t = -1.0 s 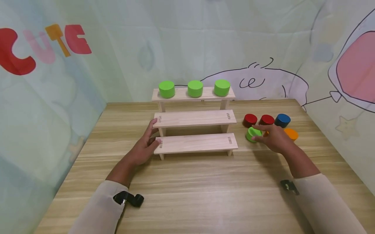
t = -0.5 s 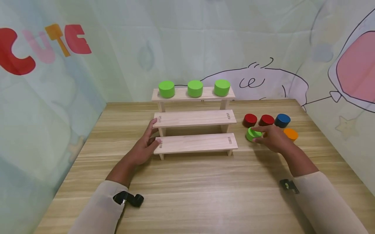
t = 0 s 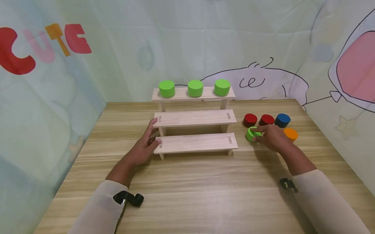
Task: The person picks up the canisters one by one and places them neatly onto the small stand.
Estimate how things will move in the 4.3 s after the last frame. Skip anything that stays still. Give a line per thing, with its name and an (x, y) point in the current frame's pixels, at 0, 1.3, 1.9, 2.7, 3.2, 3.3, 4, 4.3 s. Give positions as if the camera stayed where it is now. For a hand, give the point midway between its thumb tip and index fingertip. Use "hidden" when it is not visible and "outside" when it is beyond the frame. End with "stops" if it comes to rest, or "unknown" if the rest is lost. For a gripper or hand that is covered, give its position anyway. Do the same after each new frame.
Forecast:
green round canister: (254, 135) (255, 124) (257, 111) (242, 103) (220, 102) (216, 103) (187, 110) (177, 114)
right hand: (243, 134) (246, 123) (247, 110) (232, 102) (210, 102) (205, 103) (176, 108) (166, 114)

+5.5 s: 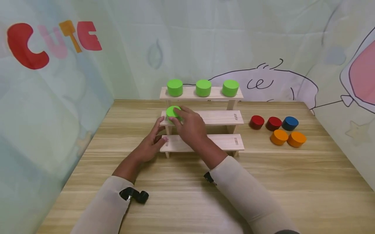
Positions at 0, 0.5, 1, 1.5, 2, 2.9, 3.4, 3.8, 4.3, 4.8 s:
right hand: (165, 113) (166, 114) (175, 116) (190, 121) (213, 123) (256, 121) (270, 120) (270, 126) (270, 132) (269, 136)

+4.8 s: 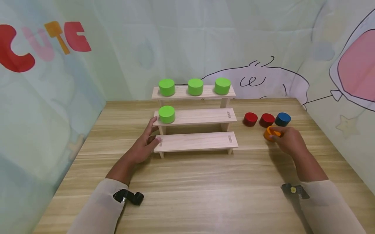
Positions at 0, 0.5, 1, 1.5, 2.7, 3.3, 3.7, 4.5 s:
orange round canister: (272, 133) (272, 133) (271, 132) (273, 125) (260, 111) (242, 105) (223, 105) (199, 109)
right hand: (263, 133) (263, 134) (262, 131) (263, 124) (252, 111) (235, 104) (215, 104) (189, 110)

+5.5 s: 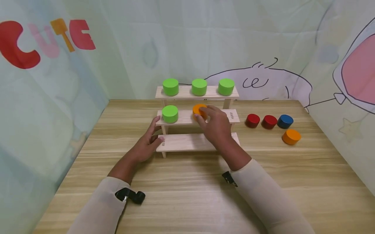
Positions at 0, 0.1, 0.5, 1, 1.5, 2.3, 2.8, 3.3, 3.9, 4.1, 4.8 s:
right hand: (190, 112) (191, 112) (191, 112) (206, 114) (231, 111) (260, 113) (272, 116) (276, 119) (280, 127) (282, 129) (281, 134)

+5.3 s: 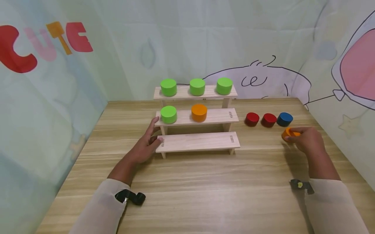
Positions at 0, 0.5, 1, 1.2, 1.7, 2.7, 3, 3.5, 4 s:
orange round canister: (291, 135) (290, 134) (290, 135) (289, 135) (291, 131) (292, 116) (288, 111) (279, 108) (261, 107)
right hand: (282, 133) (282, 135) (282, 134) (282, 133) (284, 130) (283, 113) (277, 112) (269, 110) (253, 109)

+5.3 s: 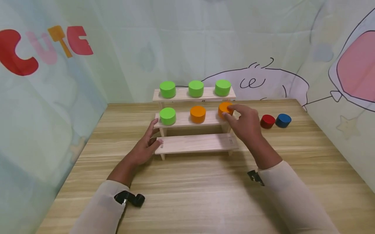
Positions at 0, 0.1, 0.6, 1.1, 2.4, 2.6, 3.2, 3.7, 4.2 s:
right hand: (218, 110) (217, 111) (216, 112) (216, 112) (231, 112) (233, 110) (238, 107) (241, 113) (242, 117)

